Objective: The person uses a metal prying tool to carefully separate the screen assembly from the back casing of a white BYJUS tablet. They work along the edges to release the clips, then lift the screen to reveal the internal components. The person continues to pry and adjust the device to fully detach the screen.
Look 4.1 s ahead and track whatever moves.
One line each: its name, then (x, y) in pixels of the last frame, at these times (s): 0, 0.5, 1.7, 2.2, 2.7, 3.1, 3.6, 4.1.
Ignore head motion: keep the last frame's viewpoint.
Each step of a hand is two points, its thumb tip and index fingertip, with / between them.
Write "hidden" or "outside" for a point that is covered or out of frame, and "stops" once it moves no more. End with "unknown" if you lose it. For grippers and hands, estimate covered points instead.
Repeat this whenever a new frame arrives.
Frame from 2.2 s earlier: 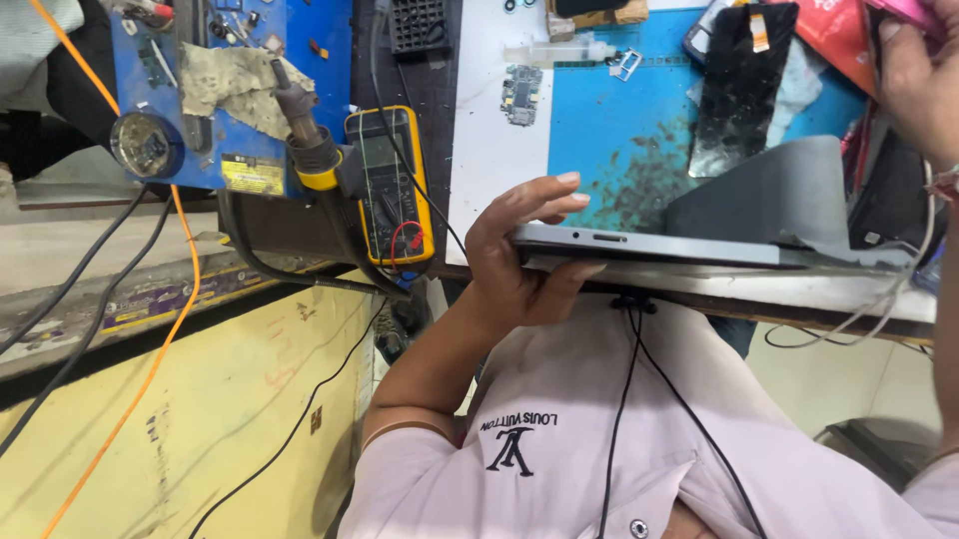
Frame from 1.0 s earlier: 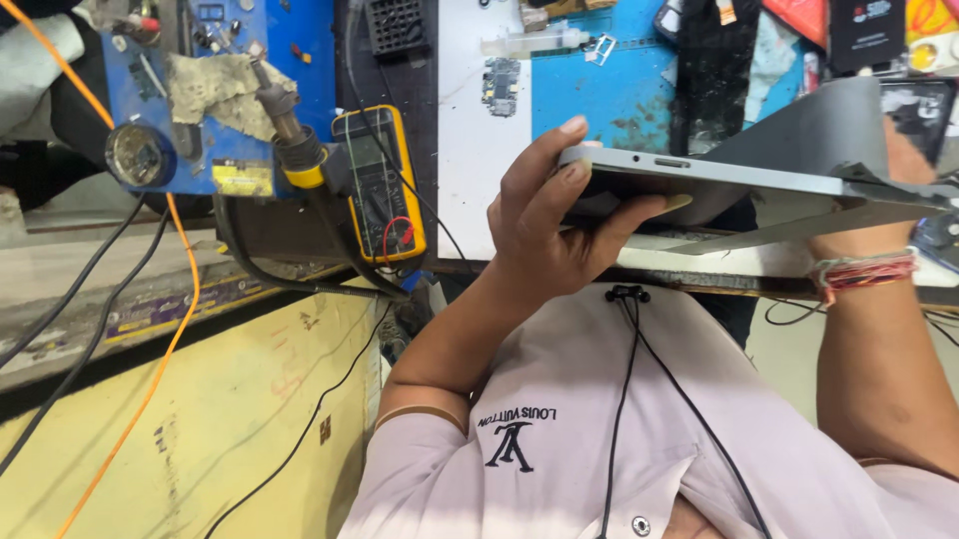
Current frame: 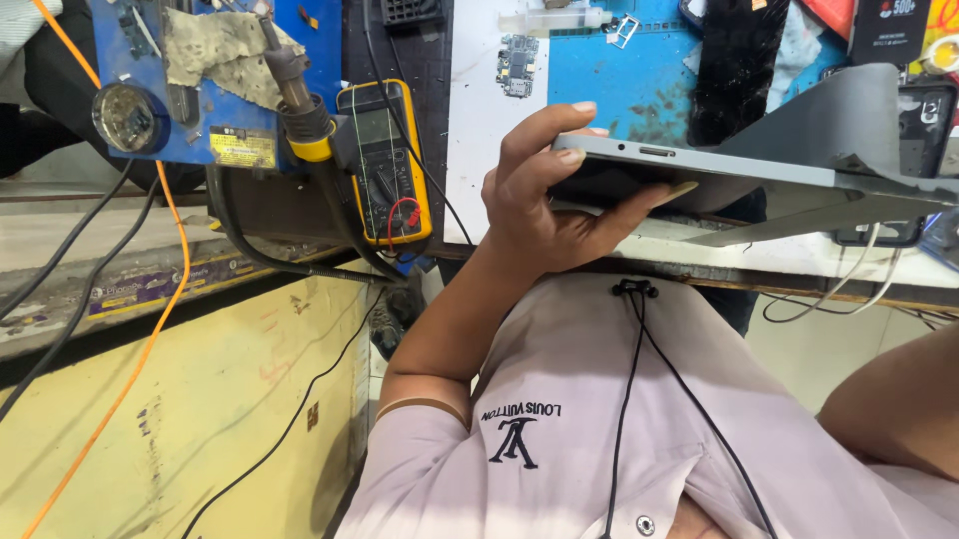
grey BYJU'S tablet with stand: (757, 174) (739, 164) (652, 174) (668, 184) (688, 184) (674, 197) (689, 198) (784, 178)
red metal tweezers: hidden (816, 194) (787, 261) (804, 187) (810, 178) (790, 187) (787, 205) hidden
left hand: (665, 191)/(573, 146) (601, 174)/(586, 143) (596, 170)/(587, 150) (591, 195)/(587, 173) (625, 215)/(575, 189) (633, 234)/(541, 183) (586, 239)/(530, 212) (619, 212)/(591, 201)
right hand: (820, 205)/(834, 175) (740, 194)/(771, 168) (682, 203)/(691, 190) (697, 176)/(725, 169) (699, 177)/(717, 156) (678, 189)/(692, 167) (650, 195)/(671, 174) (842, 124)/(846, 134)

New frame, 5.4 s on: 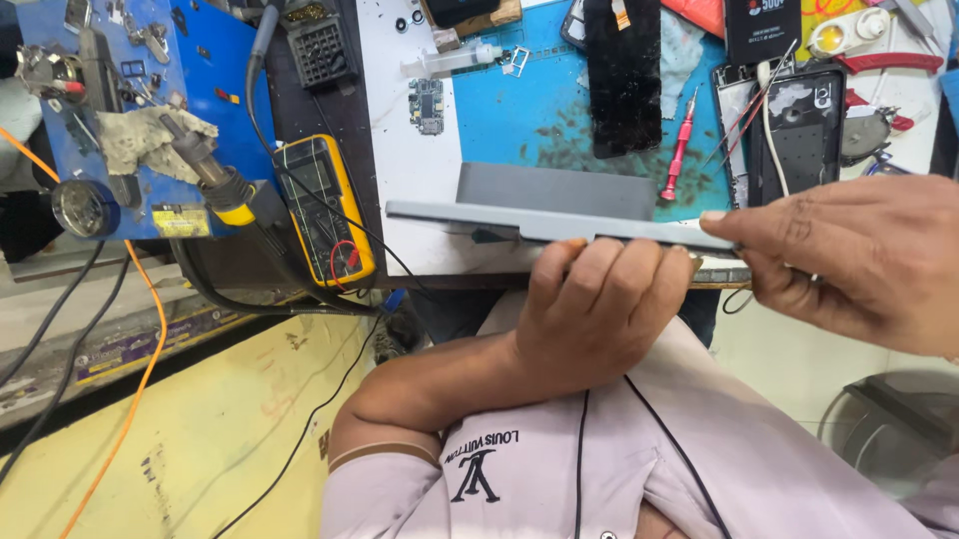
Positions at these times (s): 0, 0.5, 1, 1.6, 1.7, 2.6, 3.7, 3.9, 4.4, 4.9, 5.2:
grey BYJU'S tablet with stand: (562, 225) (562, 241) (556, 259) (561, 261) (564, 263) (565, 261) (579, 275) (546, 275) (536, 268) stops
left hand: (657, 271)/(673, 246) (663, 286)/(673, 271) (659, 327)/(668, 314) (560, 339)/(509, 290) (558, 348)/(508, 298) (560, 356)/(521, 327) (537, 350)/(502, 330) (529, 354)/(500, 334) (505, 368)/(513, 340) (510, 357)/(506, 330) (524, 354)/(455, 331)
right hand: (750, 259)/(713, 211) (733, 280)/(735, 237) (731, 311)/(700, 254) (726, 291)/(736, 257) (739, 303)/(749, 271) (715, 306)/(716, 285) (733, 307)/(731, 273) (602, 347)/(563, 296) (551, 344)/(547, 313) (539, 337)/(548, 317) (547, 338)/(556, 312)

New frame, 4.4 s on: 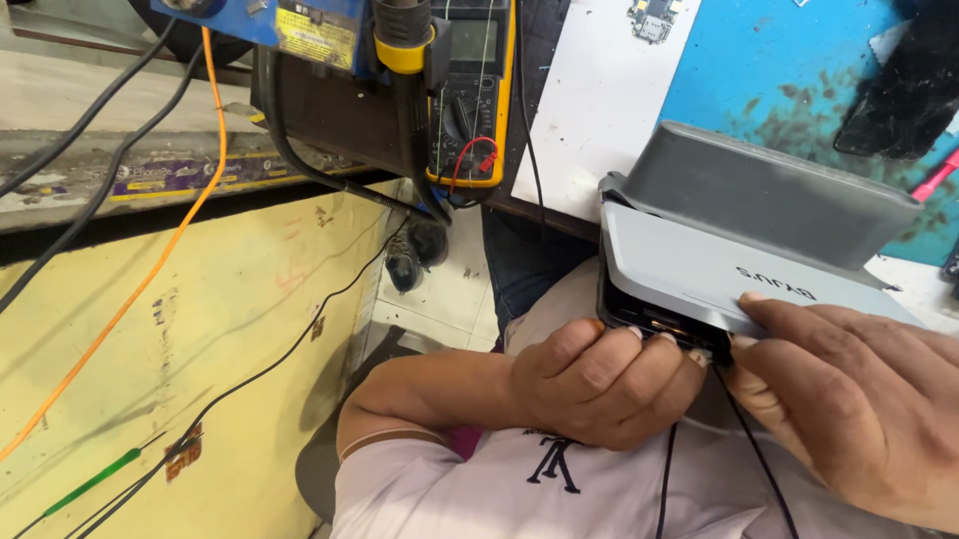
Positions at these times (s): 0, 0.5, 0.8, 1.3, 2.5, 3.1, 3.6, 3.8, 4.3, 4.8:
grey BYJU'S tablet with stand: (764, 277) (762, 271) (767, 274) (778, 272) (791, 282) (771, 274) (783, 283) (791, 292) (801, 297) (782, 273)
left hand: (667, 374)/(694, 348) (678, 365)/(703, 338) (688, 364)/(636, 314) (680, 353)/(629, 292) (657, 324)/(655, 290) (619, 342)/(641, 305) (629, 343)/(642, 319) (639, 343)/(653, 325) (646, 336)/(658, 325) (626, 334)/(641, 305)
right hand: (726, 366)/(760, 337) (720, 355)/(774, 346) (730, 359)/(790, 345) (750, 363)/(808, 353) (934, 375)/outside (918, 375)/outside (907, 381)/(949, 352) (878, 377)/(920, 346) (857, 385)/(906, 352) (936, 396)/outside

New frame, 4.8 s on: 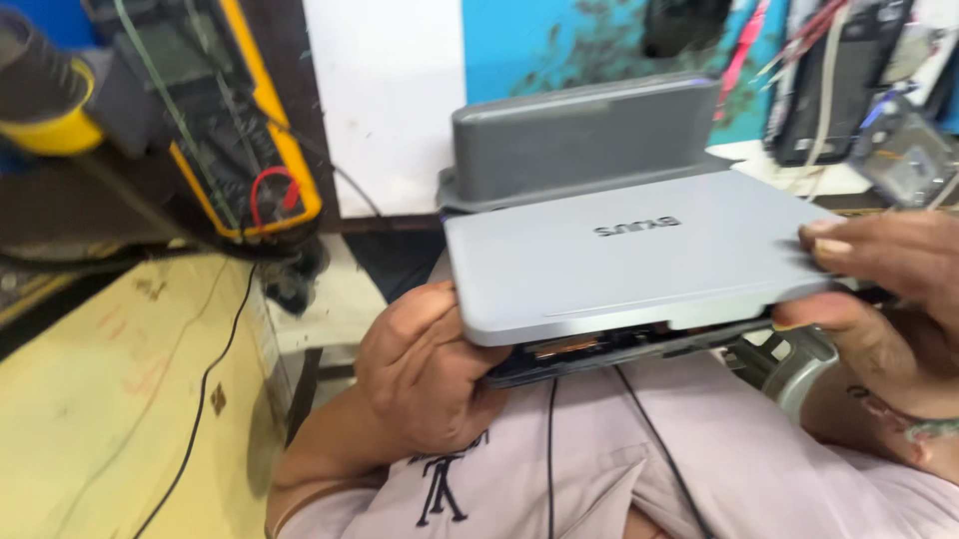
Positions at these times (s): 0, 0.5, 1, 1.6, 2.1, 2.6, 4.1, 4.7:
grey BYJU'S tablet with stand: (632, 240) (650, 233) (652, 236) (651, 227) (644, 228) (636, 222) (646, 159) (591, 164)
left hand: (502, 358)/(501, 334) (519, 331)/(489, 318) (496, 346)/(498, 332) (500, 367)/(505, 335) (502, 364)/(501, 335) (497, 377)/(494, 339) (464, 146)/(478, 172) (450, 151)/(416, 115)
right hand: (795, 315)/(841, 249) (918, 286)/(875, 214) (906, 277)/(867, 193) (888, 232)/(870, 166) (832, 233)/(822, 167) (859, 252)/(814, 149) (921, 347)/outside (769, 307)/(884, 258)

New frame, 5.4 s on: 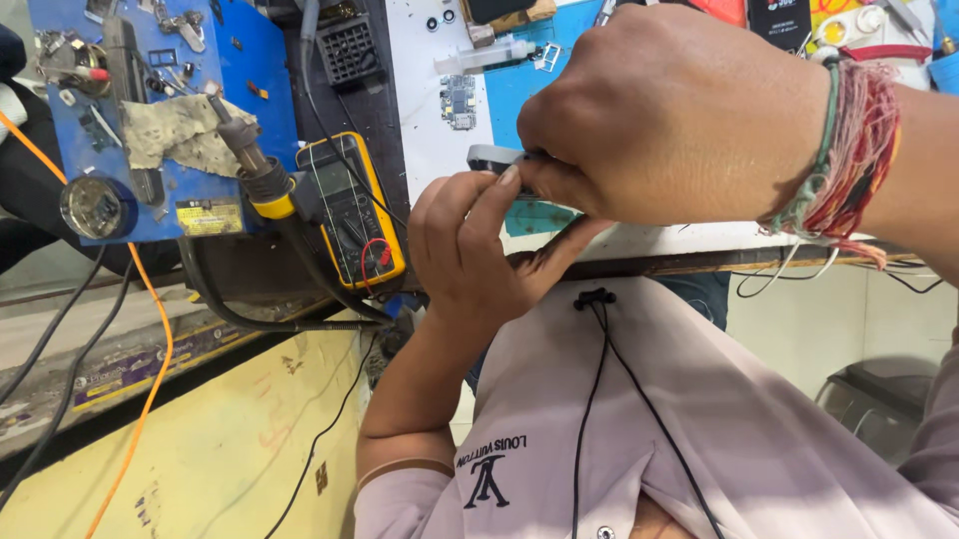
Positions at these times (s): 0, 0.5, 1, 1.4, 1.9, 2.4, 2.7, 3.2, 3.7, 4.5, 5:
grey BYJU'S tablet with stand: (502, 168) (514, 174) (665, 179) (651, 201) (666, 178) (635, 176) (620, 169) (604, 171) (599, 167) (648, 151) (637, 159)
red metal tweezers: hidden hidden hidden (796, 96) (802, 136) (809, 187) (750, 206) (710, 216) (693, 196) hidden hidden
left hand: (608, 211)/(507, 174) (610, 226)/(515, 183) (614, 219)/(521, 182) (586, 217)/(504, 196) (554, 165)/(507, 179) (549, 152)/(503, 170) (536, 150)/(500, 169) (506, 170)/(490, 184) (498, 164)/(486, 184) (503, 179)/(487, 191) (509, 177)/(493, 186)
right hand: (542, 180)/(592, 153) (549, 187)/(582, 164) (738, 154)/(715, 107) (775, 106)/(808, 116) (865, 154)/(860, 152) (814, 232)/(802, 204) (773, 238)/(778, 201) (724, 252)/(746, 225) (700, 224)/(723, 195) (800, 137)/(761, 154) (744, 121)/(729, 147)

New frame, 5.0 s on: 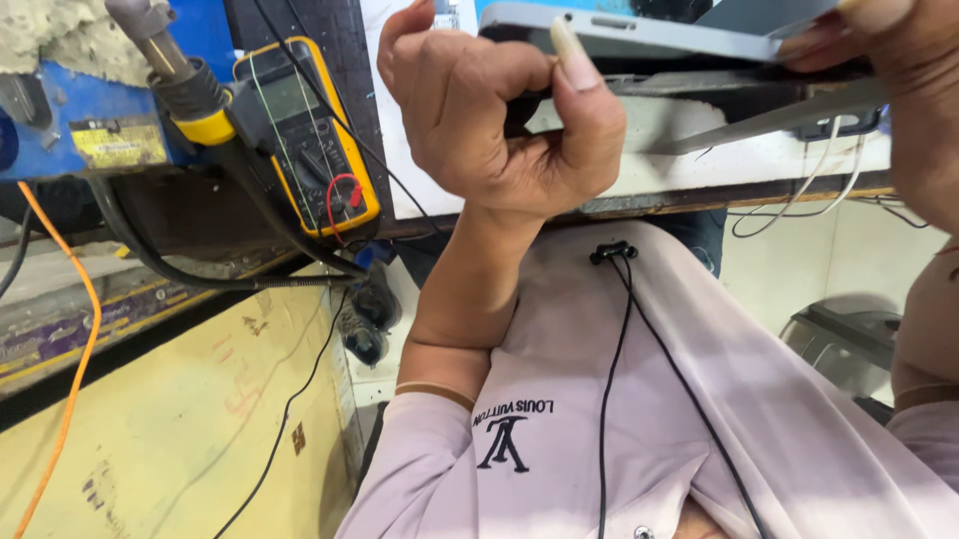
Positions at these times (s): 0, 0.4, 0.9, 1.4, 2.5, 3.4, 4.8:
grey BYJU'S tablet with stand: (719, 57) (721, 70) (755, 59) (762, 47) (764, 49) (756, 54) (748, 52)
left hand: (569, 69)/(549, 82) (611, 68)/(581, 71) (688, 47)/(653, 84) (677, 66)/(652, 84) (676, 68)/(651, 86) (681, 75)/(653, 87) (684, 76)/(649, 87)
right hand: (844, 13)/(807, 55) (831, 24)/(792, 67) (908, 103)/(897, 62) outside (927, 153)/outside outside (922, 166)/outside

